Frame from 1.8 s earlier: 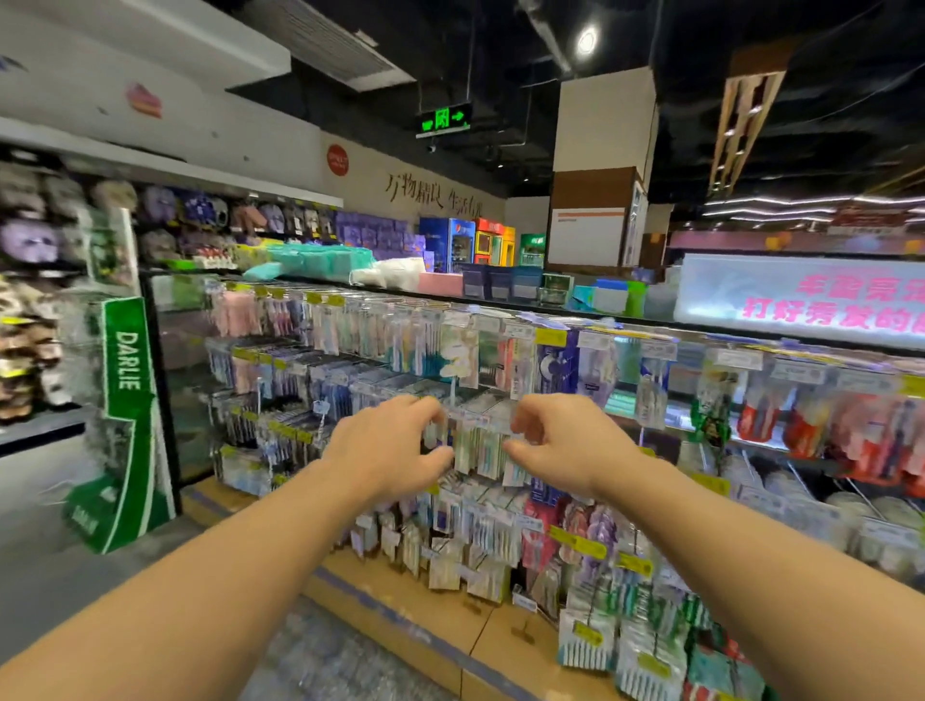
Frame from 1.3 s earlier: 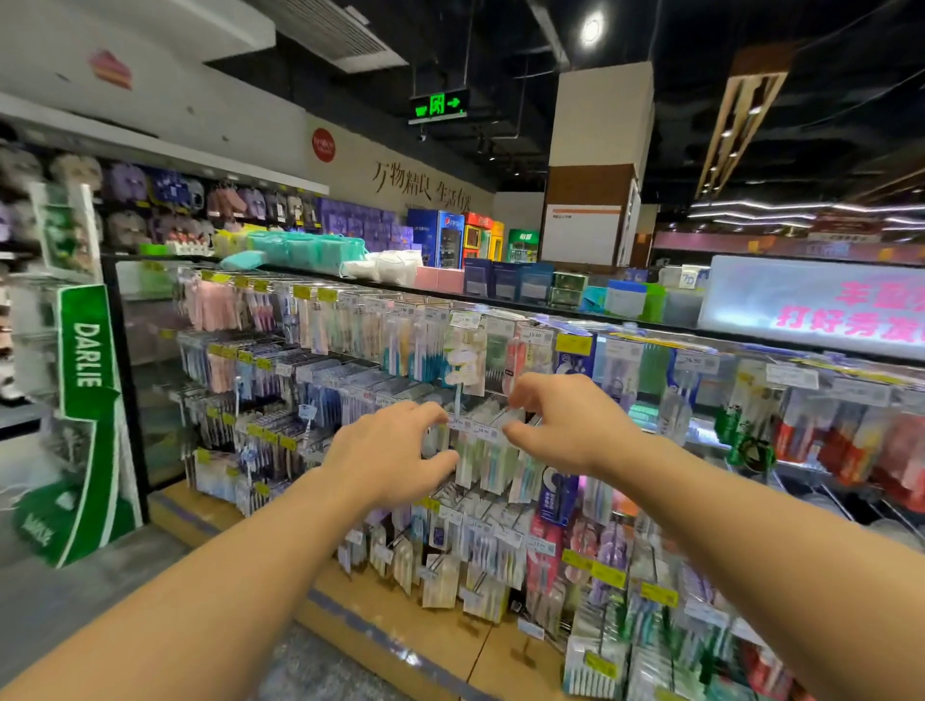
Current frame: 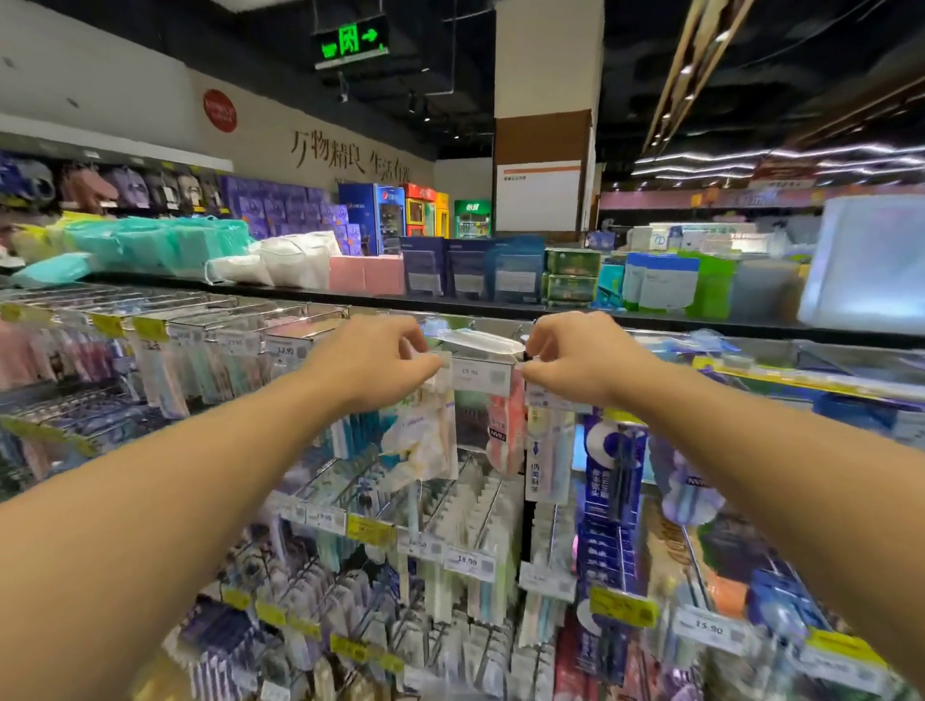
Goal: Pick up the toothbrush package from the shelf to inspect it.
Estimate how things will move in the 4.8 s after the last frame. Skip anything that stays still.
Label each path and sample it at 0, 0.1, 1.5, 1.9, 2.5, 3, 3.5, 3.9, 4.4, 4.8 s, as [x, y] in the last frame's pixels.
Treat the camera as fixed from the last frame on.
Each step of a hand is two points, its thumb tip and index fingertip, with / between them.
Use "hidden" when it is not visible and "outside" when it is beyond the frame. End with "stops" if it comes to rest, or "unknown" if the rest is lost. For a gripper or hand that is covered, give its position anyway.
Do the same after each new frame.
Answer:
blue and white Sensodyne toothbrush pack: [480, 344] [471, 337] [528, 285] [525, 302] [508, 303] [529, 305] hidden hidden hidden hidden
purple cloud-shaped NVR toothbrush pack: hidden hidden [611, 358] [585, 348] [578, 334] [557, 279] [546, 267] [553, 269] [543, 282] [580, 241]
blue and white Sensodyne toothbrush pack: hidden hidden [601, 315] [601, 315] [601, 315] [601, 315] [601, 315] [623, 340] [623, 275] [594, 280]
left hand: [444, 355]/[429, 355] [436, 334]/[425, 334] [537, 282]/[544, 283] [526, 293]/[530, 290] [508, 294]/[511, 293] [525, 287]/[545, 285] [572, 266]/[575, 269] [573, 269]/[576, 270] [556, 268]/[556, 277] [594, 269]/[621, 274]
right hand: [518, 366]/[525, 355] [501, 349]/[509, 342] [557, 270]/[554, 279] [585, 361]/[616, 365] [591, 344]/[612, 351] [557, 294]/[562, 310] [572, 278]/[574, 286] [674, 364]/[644, 337] [649, 301]/[639, 292] [604, 306]/[583, 261]

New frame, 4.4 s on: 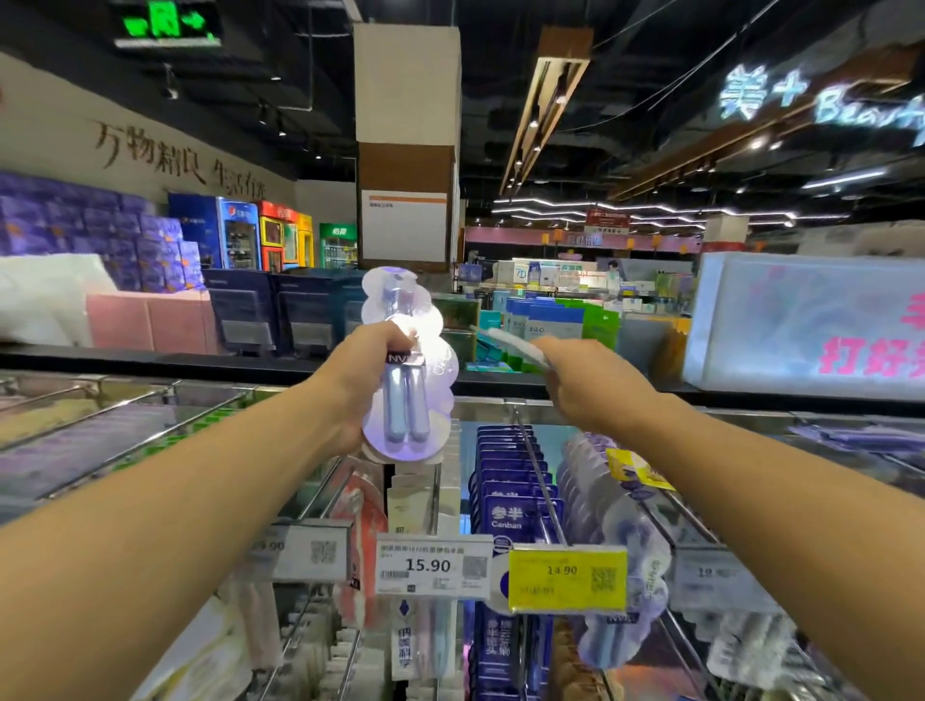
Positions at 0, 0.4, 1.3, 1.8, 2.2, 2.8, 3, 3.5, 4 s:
purple cloud-shaped NVR toothbrush pack: [405, 364] [460, 305] [677, 356] [648, 374] [656, 357] hidden hidden hidden hidden
blue and white Sensodyne toothbrush pack: [520, 348] [490, 385] [664, 371] [640, 386] [661, 379] [791, 384] [864, 558] hidden hidden
yellow and blue toothbrush pack: [636, 468] [636, 468] [636, 468] [644, 458] [657, 342] [558, 362] [535, 405] [455, 534] outside
left hand: [424, 341]/[425, 347] [481, 345]/[519, 351] [674, 389]/[622, 335] [648, 402]/[599, 359] [652, 393]/[545, 273] [690, 387]/[604, 293] [651, 483]/[650, 403] outside unknown
right hand: [548, 376]/[535, 361] [499, 399]/[464, 332] [765, 410]/[710, 381] [768, 518]/[721, 458] [710, 385]/[735, 356] [728, 406]/[725, 403] [721, 524]/[749, 513] outside unknown

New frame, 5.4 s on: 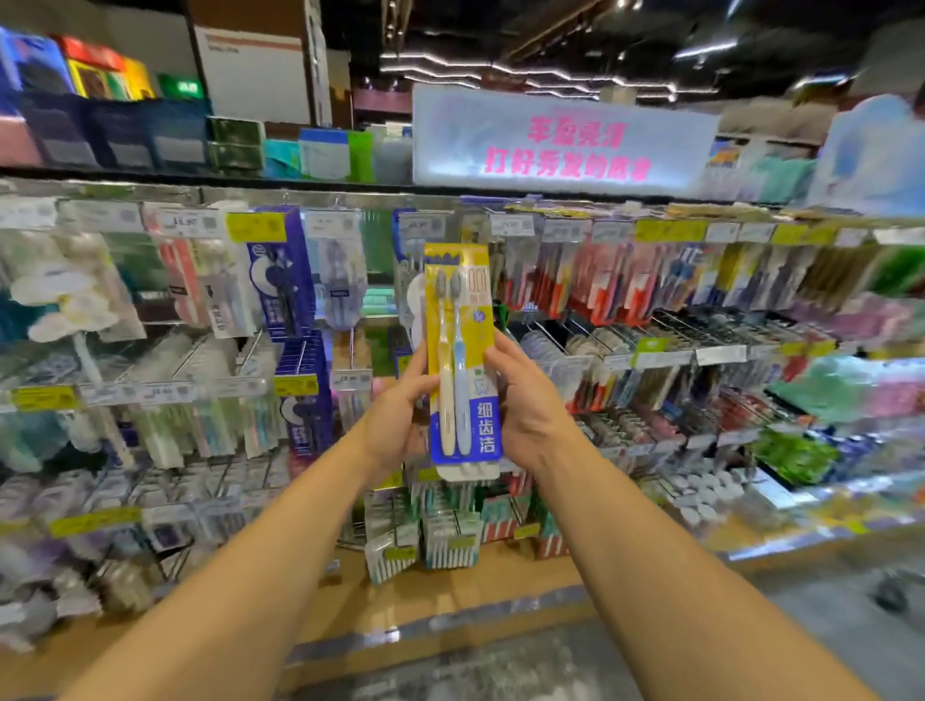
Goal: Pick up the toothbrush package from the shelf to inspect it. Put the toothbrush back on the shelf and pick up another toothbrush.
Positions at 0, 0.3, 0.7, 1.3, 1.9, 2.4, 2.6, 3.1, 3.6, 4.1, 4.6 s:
purple cloud-shaped NVR toothbrush pack: [416, 311] [526, 308] [657, 304] [761, 299] [748, 287] [804, 292] [832, 291] [864, 291] [822, 296] [774, 291] [765, 289]
blue and white Sensodyne toothbrush pack: [468, 471] [569, 465] [690, 457] [794, 442] [777, 394] [839, 390] [846, 312] [881, 319] [842, 329] [796, 322] [787, 316]
yellow and blue toothbrush pack: [462, 354] [578, 351] [715, 348] [823, 341] [797, 312] [863, 315] [904, 312] outside [884, 320] [830, 303] [830, 297]
left hand: [444, 371]/[456, 331] [548, 366]/[556, 328] [673, 356]/[688, 324] [782, 349]/[791, 320] [764, 307]/[774, 299] [819, 310]/[817, 303] [855, 309]/[847, 299] [888, 311]/[870, 294] [858, 324]/[824, 303] [806, 314]/[774, 296] [792, 310]/[767, 292]
right hand: [478, 351]/[464, 331] [587, 351]/[572, 330] [712, 352]/[707, 339] [815, 348]/[816, 350] [792, 319]/[779, 319] [838, 317]/[828, 316] [871, 313]/[859, 312] [903, 315]/[897, 313] [857, 322]/[846, 315] [809, 291]/[800, 291] [807, 274]/[807, 279]

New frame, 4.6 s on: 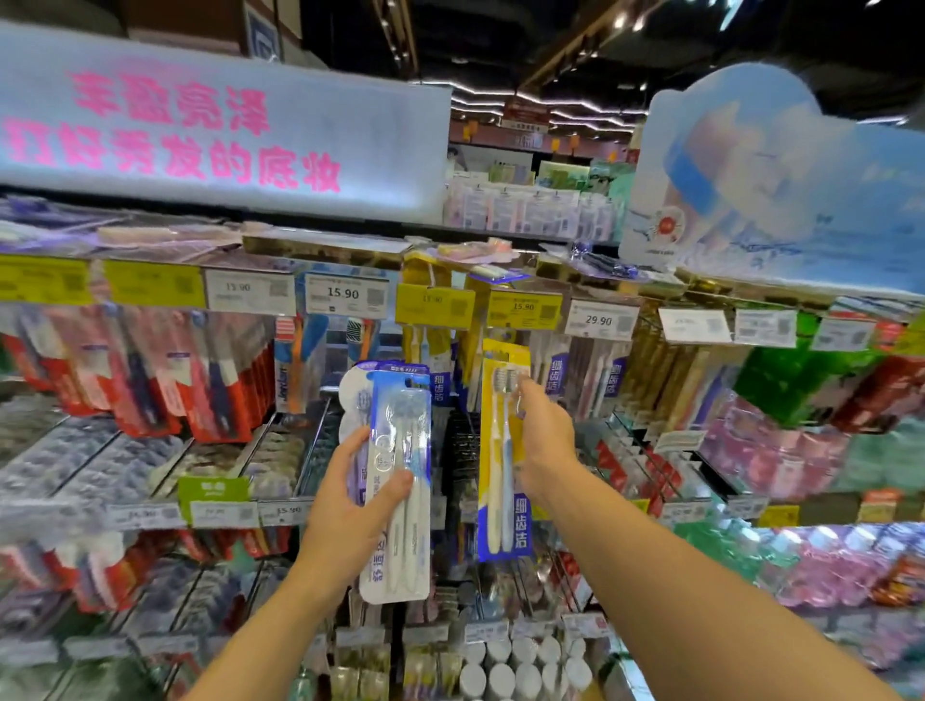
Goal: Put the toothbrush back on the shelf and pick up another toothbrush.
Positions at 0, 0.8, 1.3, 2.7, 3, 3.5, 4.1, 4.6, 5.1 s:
purple cloud-shaped NVR toothbrush pack: [354, 419] [374, 386] [379, 383] [400, 370] [403, 370] [413, 400] [491, 449] [681, 541] [755, 686]
blue and white Sensodyne toothbrush pack: [397, 484] [420, 455] [423, 446] [443, 428] [447, 426] [453, 463] [536, 531] [761, 663] outside
yellow and blue toothbrush pack: [504, 451] [512, 417] [507, 400] [492, 381] [492, 368] [492, 359] stops
left hand: [408, 471]/[375, 424] [428, 438]/[391, 397] [431, 434]/[396, 389] [447, 415]/[422, 374] [452, 411]/[425, 371] [448, 438]/[442, 411] [518, 515]/[517, 475] [724, 652]/[745, 590] outside
right hand: [516, 384]/[508, 397] [526, 340]/[528, 364] [527, 332]/[531, 352] [506, 336]/[511, 324] [524, 339]/[518, 337] [473, 449]/[462, 439] [557, 519]/[541, 493] [803, 681]/[766, 622] outside

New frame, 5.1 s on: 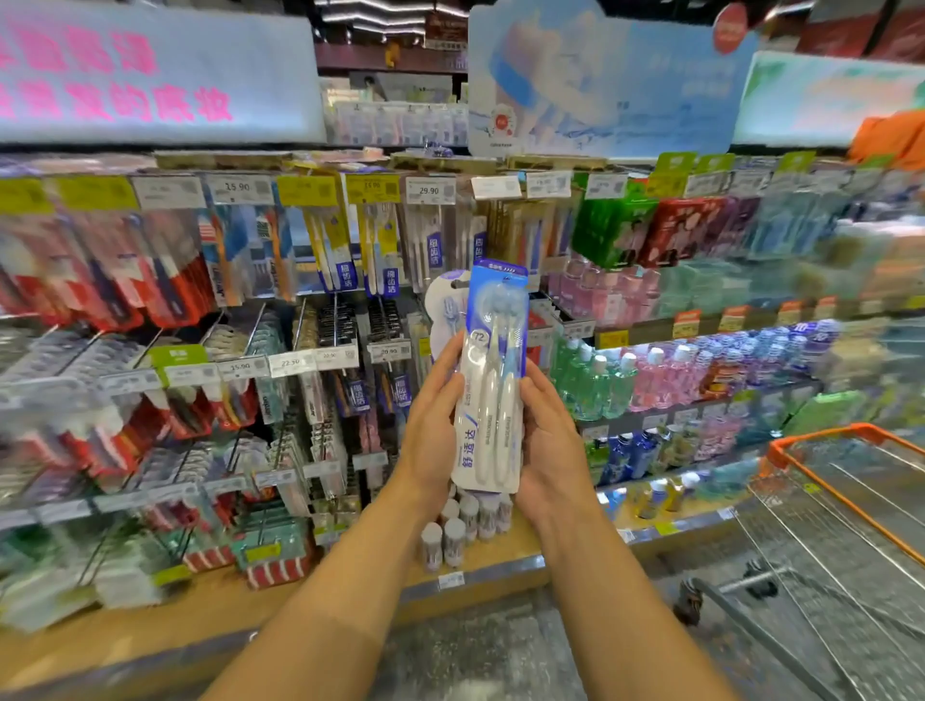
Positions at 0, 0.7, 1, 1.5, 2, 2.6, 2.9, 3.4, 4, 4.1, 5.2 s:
purple cloud-shaped NVR toothbrush pack: [447, 321] [159, 321] outside outside outside outside outside outside outside outside outside
blue and white Sensodyne toothbrush pack: [491, 377] [147, 394] outside outside outside outside outside outside outside outside outside
left hand: [466, 374]/[473, 337] [176, 383]/[192, 338] outside outside outside outside outside outside outside outside outside
right hand: [511, 383]/[505, 363] [257, 391]/[255, 365] [8, 400]/[11, 372] outside outside outside outside outside outside outside outside

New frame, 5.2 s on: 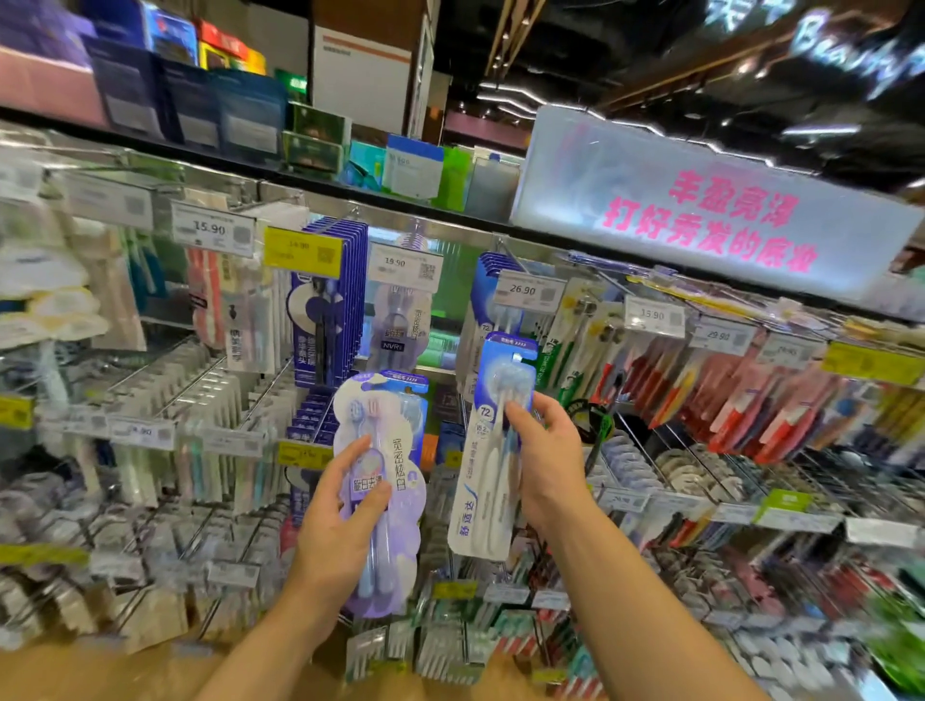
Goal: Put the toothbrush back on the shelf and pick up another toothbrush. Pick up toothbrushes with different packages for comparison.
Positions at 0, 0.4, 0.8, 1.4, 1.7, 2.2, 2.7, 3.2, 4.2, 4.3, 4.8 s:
blue and white Sensodyne toothbrush pack: [413, 399] [426, 373] [433, 332] [452, 327] [458, 321] [458, 320] hidden hidden hidden hidden hidden
purple cloud-shaped NVR toothbrush pack: [379, 491] [393, 459] [403, 411] [424, 402] [429, 393] [432, 400] [456, 429] [510, 458] [523, 606] [485, 621] [316, 592]
blue and white Sensodyne toothbrush pack: [494, 447] [499, 415] [508, 361] [506, 352] [498, 346] [500, 338] [500, 338] hidden hidden hidden hidden
left hand: [383, 480]/[372, 437] [394, 450]/[387, 409] [406, 404]/[398, 366] [426, 394]/[420, 358] [422, 392]/[429, 353] [438, 410]/[405, 363] [438, 431]/[447, 415] [491, 462]/[500, 435] [485, 639]/[507, 575] [445, 645]/[463, 579] [273, 597]/[301, 547]
right hand: [508, 404]/[505, 398] [506, 376]/[514, 363] [512, 352]/[523, 333] [506, 334]/[518, 325] [501, 323]/[502, 334] [462, 391]/[461, 400] [490, 434]/[470, 434] [560, 467]/[527, 449] [583, 597]/[525, 566] [549, 609]/[491, 584] [387, 576]/[335, 558]

